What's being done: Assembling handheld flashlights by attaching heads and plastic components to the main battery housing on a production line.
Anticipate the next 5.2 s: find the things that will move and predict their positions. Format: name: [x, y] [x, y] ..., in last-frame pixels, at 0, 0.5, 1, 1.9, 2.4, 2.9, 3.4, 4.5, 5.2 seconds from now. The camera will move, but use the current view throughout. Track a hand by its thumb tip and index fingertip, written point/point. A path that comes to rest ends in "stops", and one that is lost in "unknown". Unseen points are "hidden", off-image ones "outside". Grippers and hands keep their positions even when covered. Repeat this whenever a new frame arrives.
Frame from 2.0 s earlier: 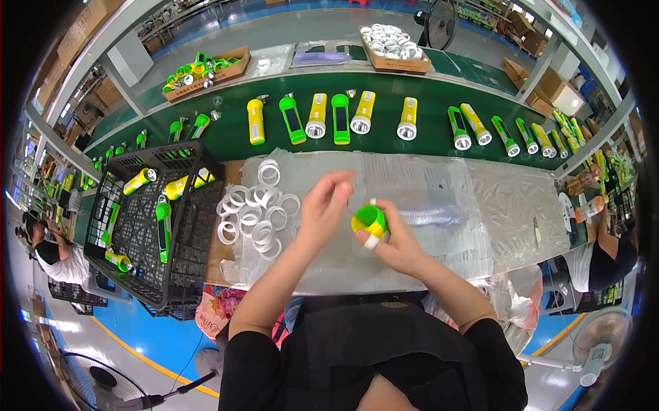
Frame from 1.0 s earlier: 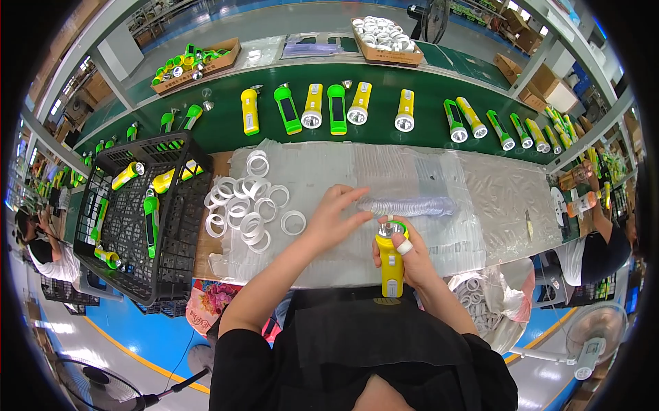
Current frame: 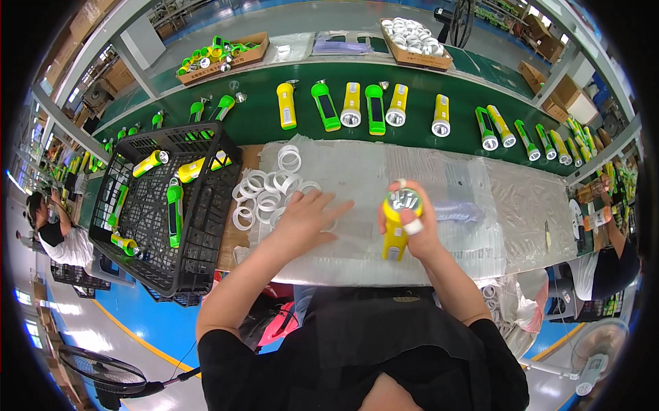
yellow and green flashlight: [397, 224] [387, 225] [400, 232] [404, 242] [403, 248] [404, 247] [404, 231] [285, 95] [299, 102]
yellow and green flashlight: [376, 109] [376, 109] [376, 109] [376, 109] [376, 109] [376, 109] [376, 109] [405, 105] [419, 237]
white plastic ring: [325, 219] [379, 200] [391, 205] [412, 200] [416, 206] [417, 206] [405, 200] hidden [294, 117]
left hand: [337, 229]/[349, 192] [375, 221]/[372, 199] [381, 228]/[390, 201] [410, 220]/[415, 200] [412, 223]/[415, 202] [413, 225]/[414, 204] [402, 218]/[403, 195] [291, 110]/[282, 100] [378, 201]/[386, 195]
right hand: [398, 209]/[389, 186] [367, 217]/[370, 189] [388, 222]/[388, 187] [409, 215]/[425, 185] [410, 216]/[430, 187] [403, 216]/[427, 190] [386, 238]/[408, 199] [390, 107]/[405, 97] [367, 235]/[374, 204]

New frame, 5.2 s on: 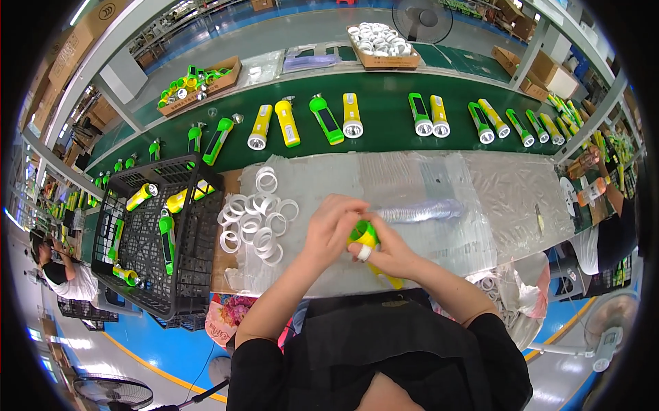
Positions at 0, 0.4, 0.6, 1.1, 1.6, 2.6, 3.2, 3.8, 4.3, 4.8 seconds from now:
yellow and green flashlight: [373, 250] [385, 270] [402, 264] [384, 263] [347, 241] [346, 220] [358, 227] [353, 220] [376, 180] [402, 96]
white plastic ring: hidden hidden hidden hidden hidden [327, 197] [364, 204] [358, 195] [396, 169] [406, 137]
left hand: [355, 213]/[363, 205] [378, 235]/[386, 214] [378, 222]/[372, 193] [364, 243]/[376, 218] [339, 216]/[351, 196] [336, 225]/[334, 199] [372, 225]/[366, 199] [361, 213]/[360, 188] [381, 198]/[378, 171] [346, 97]/[339, 81]
right hand: [349, 247]/[353, 216] [378, 238]/[368, 226] [404, 229]/[391, 221] [373, 240]/[364, 227] [346, 219]/[339, 204] [336, 216]/[332, 186] [380, 215]/[368, 190] [356, 209]/[361, 182] [388, 163]/[389, 156] [384, 105]/[395, 88]

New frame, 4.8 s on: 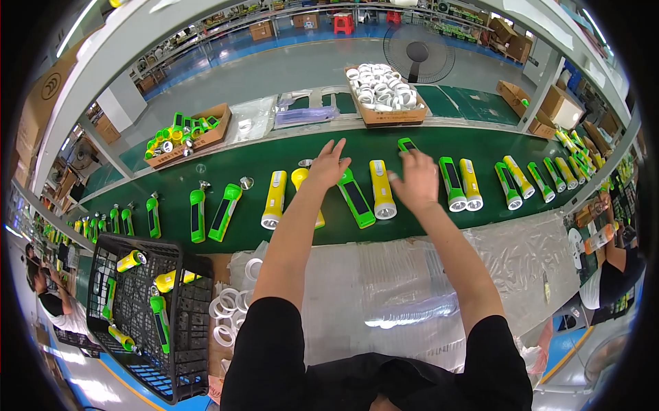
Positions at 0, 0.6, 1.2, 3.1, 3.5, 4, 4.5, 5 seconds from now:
yellow and green flashlight: [412, 162] [429, 186] stops
yellow and green flashlight: [355, 198] [357, 209] [372, 391] [339, 348] [342, 358] [353, 358] [352, 359] [357, 398]
white plastic ring: [425, 251] [438, 204] stops
white plastic ring: hidden hidden hidden [313, 348] [325, 351] [358, 349] [357, 347] [386, 397]
left hand: [348, 158]/[340, 139] [354, 176]/[358, 190] [374, 366]/[389, 345] [327, 331]/[320, 316] [334, 337]/[337, 319] [369, 330]/[362, 314] [369, 329]/[363, 315] [365, 388]/[386, 340]
right hand: [392, 173]/[404, 152] [350, 223]/[365, 186] [361, 355]/[353, 333] [331, 318]/[326, 294] [341, 323]/[341, 292] [371, 333]/[372, 303] [362, 324]/[374, 293] [386, 371]/[378, 351]

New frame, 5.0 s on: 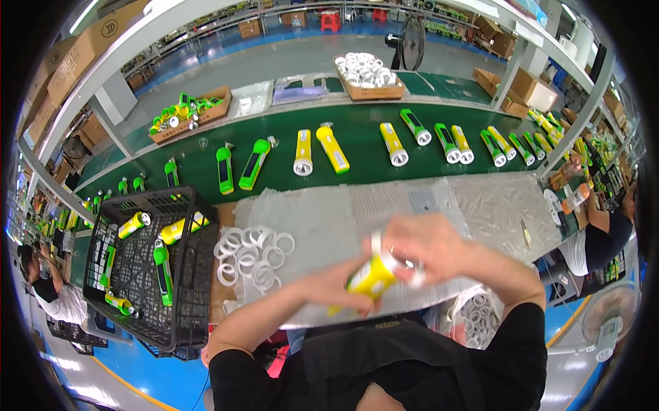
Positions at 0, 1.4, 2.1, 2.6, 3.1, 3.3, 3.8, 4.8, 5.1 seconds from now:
yellow and green flashlight: [369, 279] [377, 139] stops
yellow and green flashlight: [332, 149] [367, 293] [407, 281] [353, 294] [338, 255] [342, 251] [353, 248] [351, 252] [357, 256]
white plastic ring: [396, 259] [381, 152] stops
white plastic ring: hidden hidden hidden hidden hidden hidden hidden [337, 228] [361, 224]
white plastic ring: hidden hidden hidden hidden hidden [303, 255] [308, 268] stops
left hand: [370, 304]/[384, 258] [354, 236]/[367, 243] [373, 248]/[369, 223] [338, 276]/[349, 253] [282, 282]/[262, 255] [317, 263]/[310, 250] [310, 236]/[305, 219] [347, 252]/[343, 224] [366, 252]/[363, 224]
right hand: [390, 263]/[380, 239] [372, 278]/[349, 270] [415, 245]/[399, 239] [344, 270]/[332, 260] [341, 234]/[332, 218] [347, 233]/[339, 216] [356, 230]/[347, 214] [351, 239]/[349, 202] [374, 239]/[360, 208]

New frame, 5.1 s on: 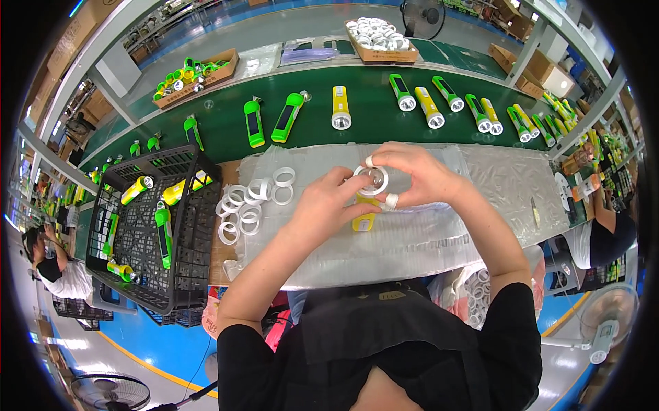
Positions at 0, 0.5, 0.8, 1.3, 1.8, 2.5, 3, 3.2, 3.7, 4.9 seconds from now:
yellow and green flashlight: [366, 210] [364, 211] [364, 209] [376, 222] [370, 89] [390, 92] stops
yellow and green flashlight: [287, 117] [287, 117] [287, 117] [287, 117] [298, 105] [377, 189] [381, 259] [391, 245] [405, 237] [351, 206]
white plastic ring: [370, 179] [372, 182] [369, 173] [409, 209] [394, 91] [401, 105] stops
white plastic ring: [300, 231] [300, 231] [300, 231] [300, 231] [300, 231] [300, 231] [300, 231] [300, 231] [300, 231] [325, 188]
left hand: [374, 210]/[371, 179] [376, 202]/[370, 181] [373, 194]/[368, 175] [381, 260]/[392, 195] [332, 113]/[315, 80] [343, 159]/[340, 151] [378, 247]/[388, 218] [382, 211]/[388, 187] [374, 214]/[371, 183] [330, 212]/[322, 196]
right hand: [382, 196]/[369, 163] [384, 198]/[379, 177] [370, 183]/[380, 159] [399, 227]/[390, 191] [388, 88]/[398, 85] [375, 182]/[360, 170] [354, 241]/[346, 231] [384, 215]/[372, 204] [395, 214]/[384, 204] [337, 200]/[335, 179]

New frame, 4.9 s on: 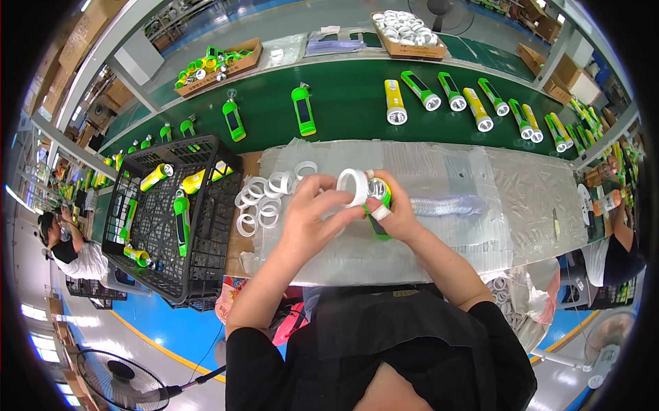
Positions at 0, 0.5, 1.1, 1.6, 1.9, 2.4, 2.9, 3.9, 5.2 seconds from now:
yellow and green flashlight: [379, 211] [391, 215] [393, 221] [390, 222] [389, 221] [389, 218] [390, 168] [390, 89] [390, 89]
yellow and green flashlight: [303, 111] [303, 111] [303, 111] [303, 111] [303, 111] [303, 111] [303, 111] [391, 199] [417, 249]
white plastic ring: [352, 188] [385, 186] [399, 183] [399, 179] [400, 179] [402, 181] [411, 157] [400, 101] [400, 101]
left hand: [356, 212]/[349, 196] [379, 215]/[381, 186] [401, 206]/[395, 185] [402, 204]/[395, 183] [400, 204]/[396, 184] [403, 208]/[401, 186] [392, 187]/[390, 150] [367, 168]/[361, 143] [391, 220]/[396, 189]
right hand: [364, 200]/[362, 177] [391, 200]/[390, 170] [392, 209]/[407, 180] [389, 195]/[417, 170] [400, 193]/[416, 174] [395, 203]/[402, 178] [400, 150]/[402, 141] [387, 175]/[380, 173] [412, 221]/[400, 210]

